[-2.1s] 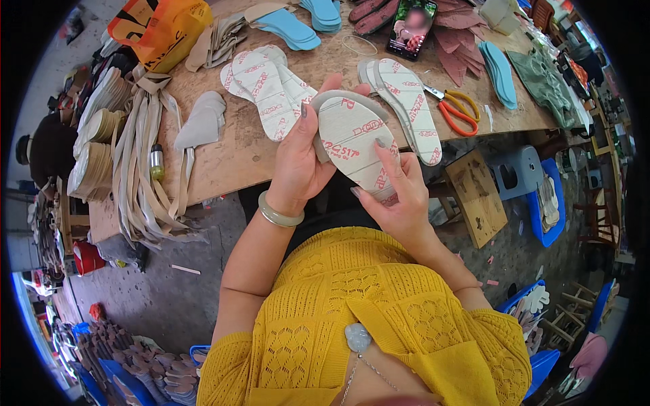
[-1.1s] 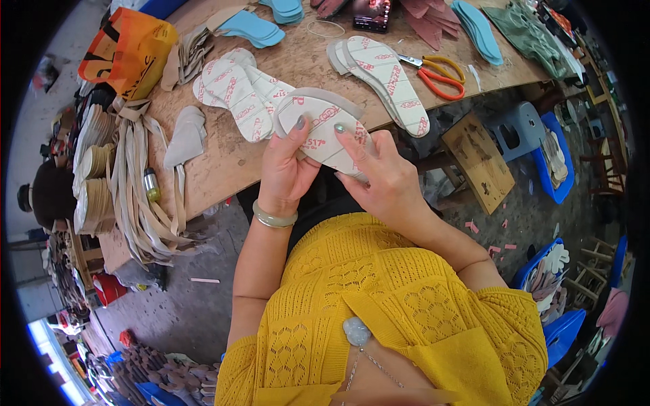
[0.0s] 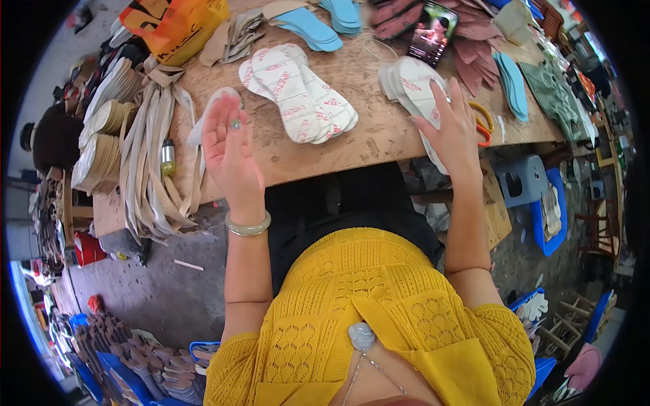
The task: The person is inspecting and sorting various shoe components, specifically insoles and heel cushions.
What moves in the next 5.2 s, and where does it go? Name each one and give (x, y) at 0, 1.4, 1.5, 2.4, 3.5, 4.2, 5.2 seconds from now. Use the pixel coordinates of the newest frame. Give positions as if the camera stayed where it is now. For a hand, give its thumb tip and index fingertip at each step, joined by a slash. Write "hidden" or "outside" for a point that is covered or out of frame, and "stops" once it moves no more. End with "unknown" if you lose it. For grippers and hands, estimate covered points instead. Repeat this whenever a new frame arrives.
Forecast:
tan rounded fabric piece: hidden (198, 41) (203, 35) (313, 92) (372, 46) stops
grey-beige rounded fabric piece: hidden (198, 44) (203, 39) (343, 108) (361, 174) (379, 135) (380, 144)
left hand: (236, 127)/(219, 101) (195, 52)/(195, 49) (190, 47)/(194, 41) (321, 119)/(320, 112) (354, 189)/(359, 156) (359, 162)/(374, 123) (361, 174)/(372, 128)
right hand: (418, 118)/(431, 82) (290, 157)/(288, 124) (291, 156)/(290, 122) (343, 106)/(332, 87) (379, 175)/(371, 165) (376, 162)/(373, 152) (379, 166)/(373, 161)

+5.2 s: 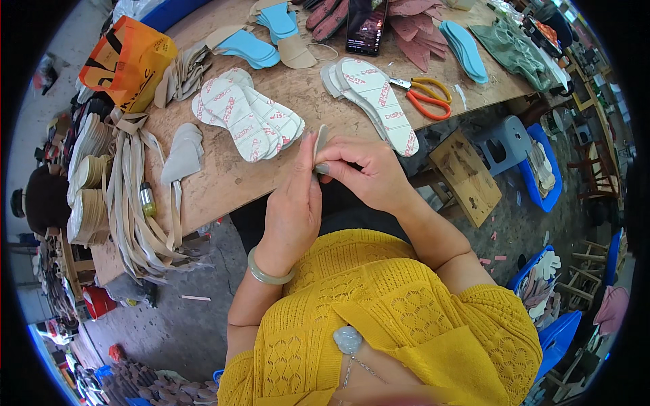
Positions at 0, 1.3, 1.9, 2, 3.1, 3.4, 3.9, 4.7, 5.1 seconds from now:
grey-beige rounded fabric piece: (321, 144) (316, 141) (322, 145) (322, 146) (327, 180) (317, 155) (320, 144) (324, 147) (322, 151)
left hand: (311, 178)/(307, 132) (305, 174)/(306, 133) (312, 179)/(311, 134) (313, 180)/(310, 135) (310, 170)/(311, 150) (301, 169)/(305, 153) (303, 170)/(310, 147) (309, 173)/(313, 148) (314, 172)/(314, 151)
right hand: (326, 166)/(319, 162) (318, 167)/(313, 161) (324, 170)/(319, 166) (324, 170)/(318, 166) (332, 161)/(323, 155) (342, 146)/(340, 138) (322, 161)/(313, 158) (323, 166)/(313, 161) (321, 170)/(319, 162)

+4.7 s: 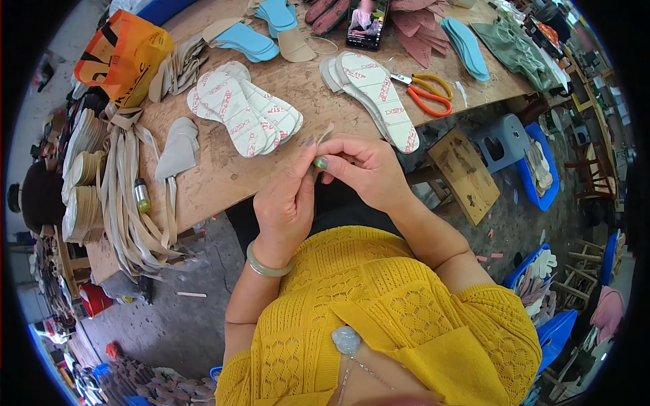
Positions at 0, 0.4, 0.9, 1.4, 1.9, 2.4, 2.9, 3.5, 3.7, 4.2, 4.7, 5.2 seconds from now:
grey-beige rounded fabric piece: (323, 142) (322, 146) (301, 154) (316, 146) (308, 169) (341, 152) (231, 196) (200, 172) (202, 170) (201, 162) (171, 152) (172, 149)
clear plastic backing film: hidden hidden hidden (319, 171) (342, 179) hidden hidden hidden hidden hidden hidden hidden
left hand: (307, 169)/(312, 144) (313, 168)/(313, 146) (295, 161)/(304, 140) (306, 160)/(316, 145) (277, 146)/(289, 136) (331, 133)/(331, 125) (187, 164)/(252, 113) (195, 172)/(213, 152) (195, 168)/(208, 148) (199, 160)/(204, 146) (169, 147)/(158, 136) (168, 92)/(167, 77)
right hand: (322, 163)/(312, 157) (320, 167)/(318, 158) (318, 175)/(313, 171) (313, 173)/(309, 176) (359, 187)/(368, 196) (352, 170)/(351, 117) (246, 192)/(238, 184) (261, 157)/(246, 119) (262, 153)/(244, 134) (265, 145)/(248, 131) (266, 151)/(249, 136) (262, 168)/(254, 145)

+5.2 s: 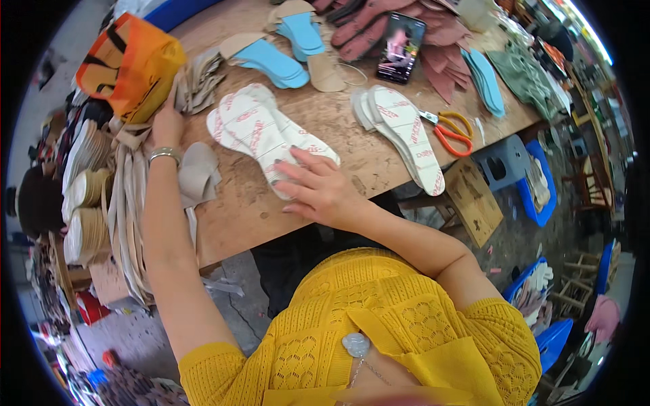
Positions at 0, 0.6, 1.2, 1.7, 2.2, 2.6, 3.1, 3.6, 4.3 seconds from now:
grey-beige rounded fabric piece: (180, 91) (300, 174) (359, 199) (357, 190) (367, 195) (362, 199) (362, 191) (365, 192) (355, 209)
left hand: (176, 111)/(174, 94) (292, 205)/(283, 179) (346, 213)/(347, 186) (349, 218)/(355, 188) (356, 223)/(362, 189) (348, 216)/(350, 199) (349, 216)/(352, 195) (352, 217)/(353, 195) (338, 209)/(345, 196)
right hand: (291, 208)/(284, 185) (334, 183)/(322, 156) (367, 211)/(372, 193) (361, 212)/(353, 206) (367, 214)/(362, 207) (364, 220)/(363, 215) (358, 219)/(353, 213) (365, 212)/(363, 208) (377, 212)/(380, 215)

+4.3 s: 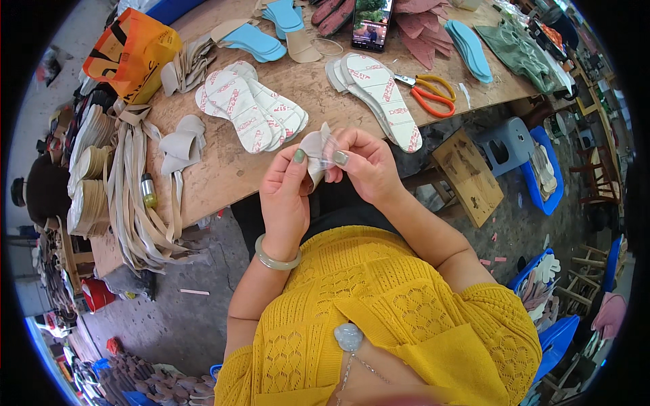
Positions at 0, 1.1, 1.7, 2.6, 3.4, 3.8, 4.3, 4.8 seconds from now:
grey-beige rounded fabric piece: (316, 154) (259, 166) (322, 187) (274, 195) (237, 189) (229, 202) (246, 182) (223, 171)
white insole with red print: (240, 109) (240, 109) (240, 109) (240, 109) (240, 109) (239, 108) (256, 116) (260, 97)
clear plastic backing film: (327, 157) (317, 180) hidden hidden hidden hidden hidden hidden
left hand: (299, 154)/(309, 144) (230, 137)/(245, 130) (324, 172)/(323, 165) (214, 185)/(286, 156) (215, 188)/(229, 171) (207, 193)/(226, 172) (221, 168)/(245, 150) (197, 157)/(226, 131)
right hand: (336, 155)/(340, 159) (340, 196)/(360, 196) (325, 205)/(314, 151) (280, 187)/(280, 174) (253, 161)/(243, 125) (259, 159)/(246, 142) (281, 149)/(262, 144) (325, 147)/(314, 139)

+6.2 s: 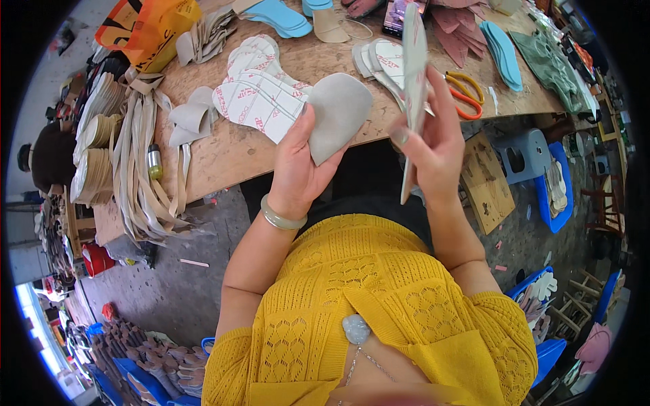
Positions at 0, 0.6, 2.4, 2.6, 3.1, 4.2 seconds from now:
grey-beige rounded fabric piece: (337, 114) hidden (159, 136) (168, 127) (179, 120) (183, 49)
white insole with red print: (413, 91) (358, 134) (270, 117) stops
right hand: (399, 129)/(427, 68) (358, 181)/(381, 127) (170, 115)/(155, 99) (175, 116)/(155, 105) (200, 111)/(156, 104) (195, 63)/(184, 54)

